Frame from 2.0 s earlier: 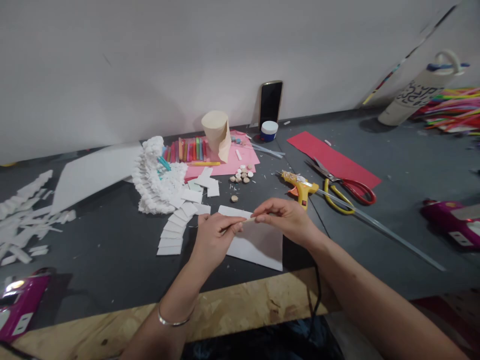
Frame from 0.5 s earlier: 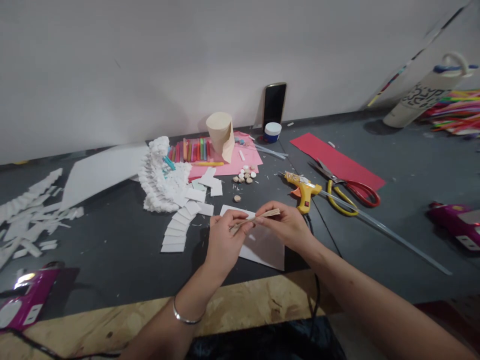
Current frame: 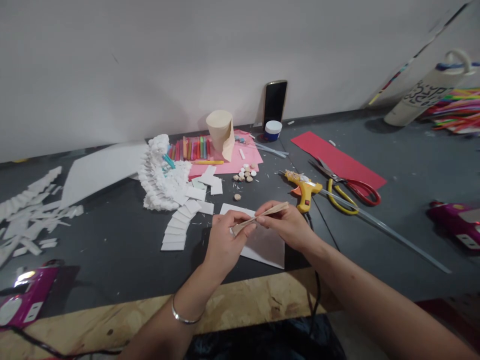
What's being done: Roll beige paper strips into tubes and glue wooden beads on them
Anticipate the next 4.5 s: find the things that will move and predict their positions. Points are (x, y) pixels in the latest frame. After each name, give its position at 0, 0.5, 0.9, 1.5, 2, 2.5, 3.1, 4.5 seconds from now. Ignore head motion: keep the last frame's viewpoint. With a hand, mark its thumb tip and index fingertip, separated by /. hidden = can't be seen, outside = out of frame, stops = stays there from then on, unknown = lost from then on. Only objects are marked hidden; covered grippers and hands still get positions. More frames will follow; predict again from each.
beige paper strip: (259, 216) (264, 212) (267, 208) (267, 208) (269, 207) (270, 205) (270, 210) (267, 214)
left hand: (253, 224)/(250, 221) (248, 220)/(248, 221) (248, 224)/(246, 220) (243, 217)/(241, 220) (242, 216)/(243, 218) (246, 222)/(246, 221) (243, 217)/(242, 213) (243, 215)/(243, 221)
right hand: (254, 218)/(256, 217) (257, 213)/(257, 215) (261, 207)/(262, 210) (259, 209)/(261, 211) (263, 205)/(264, 208) (262, 204)/(263, 209) (261, 211)/(264, 213) (256, 214)/(257, 217)

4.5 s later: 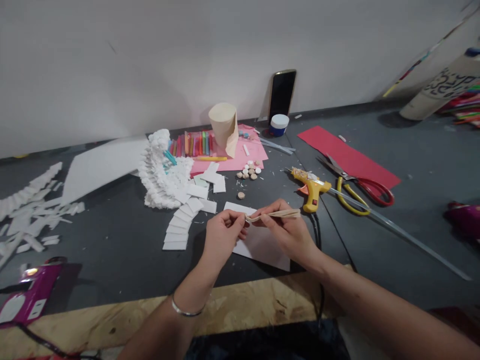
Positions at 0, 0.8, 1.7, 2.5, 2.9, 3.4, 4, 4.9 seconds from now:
right hand: (261, 215)/(262, 217) (267, 207)/(269, 211) (262, 213)/(265, 216) (258, 217)/(259, 222) (259, 215)/(263, 219) (261, 211)/(266, 215) stops

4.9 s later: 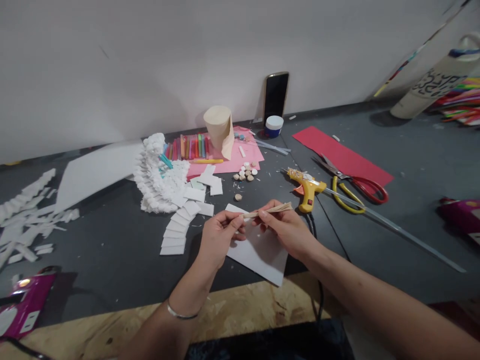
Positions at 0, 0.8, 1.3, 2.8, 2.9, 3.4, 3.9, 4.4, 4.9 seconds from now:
beige paper strip: (267, 211) (265, 217) (266, 216) (266, 221) (266, 220) (266, 219) (267, 217) stops
right hand: (258, 211)/(260, 216) (252, 218)/(256, 221) (255, 216)/(258, 220) (253, 223)/(253, 222) (253, 223)/(253, 222) (251, 222)/(251, 221) (253, 221)/(253, 220) (256, 216)/(256, 215) (255, 217)/(256, 216)

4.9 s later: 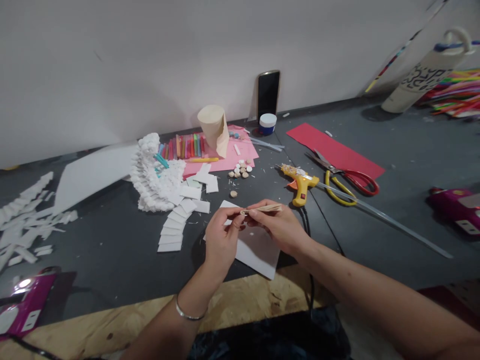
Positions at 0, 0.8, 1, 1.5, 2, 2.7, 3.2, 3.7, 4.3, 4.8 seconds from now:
beige paper strip: (261, 210) (258, 211) (257, 211) (258, 210) (256, 209) (252, 212) (249, 215) (244, 216) (243, 223) (246, 215)
left hand: (242, 215)/(244, 212) (243, 212)/(239, 216) (245, 214)/(239, 219) (247, 216)/(243, 216) (246, 215)/(245, 210) (246, 215)/(242, 216) (246, 218)/(244, 211) (249, 219)/(243, 220) (257, 229)/(237, 229) (248, 218)/(248, 210)
right hand: (248, 211)/(249, 211) (247, 214)/(246, 217) (248, 213)/(246, 215) (249, 211)/(248, 212) (251, 211)/(252, 211) (248, 213)/(247, 215) (248, 216)/(245, 215) (250, 216)/(247, 219) (245, 222)/(243, 223) (248, 214)/(247, 216)

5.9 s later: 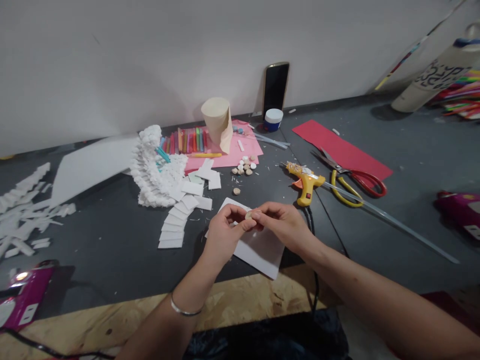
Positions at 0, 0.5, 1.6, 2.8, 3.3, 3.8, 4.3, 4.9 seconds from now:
beige paper strip: (249, 215) (250, 214) (248, 217) (250, 213) (251, 213) (249, 213) (238, 207) (232, 206)
left hand: (255, 219)/(247, 218) (256, 218)/(255, 210) (256, 220)/(248, 218) (253, 217)/(254, 211) (254, 215)/(255, 210) (254, 214)/(252, 210) (242, 210)/(244, 206) (234, 211)/(238, 206)
right hand: (252, 214)/(252, 220) (252, 214)/(254, 217) (254, 218)/(254, 217) (257, 207)/(256, 207) (257, 212)/(257, 212) (258, 213)/(255, 211) (291, 193)/(293, 199) (305, 191)/(308, 197)

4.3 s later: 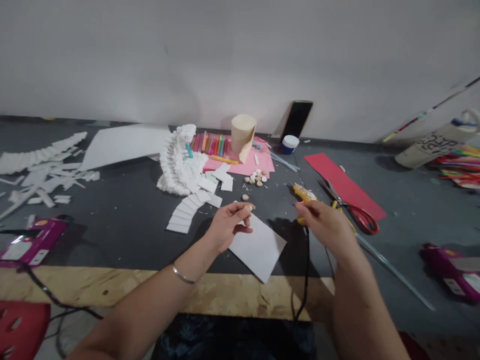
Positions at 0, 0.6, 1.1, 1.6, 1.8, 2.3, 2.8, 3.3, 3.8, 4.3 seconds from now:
beige paper strip: (248, 207) (243, 204) (239, 200) stops
yellow hot glue gun: (307, 199) (313, 203) (333, 181) (295, 204) (280, 213) (272, 219) stops
left hand: (252, 209)/(252, 208) (245, 208)/(248, 207) (237, 201)/(240, 204) stops
right hand: (295, 208)/(295, 215) (307, 210)/(308, 216) (312, 197)/(311, 186) unknown

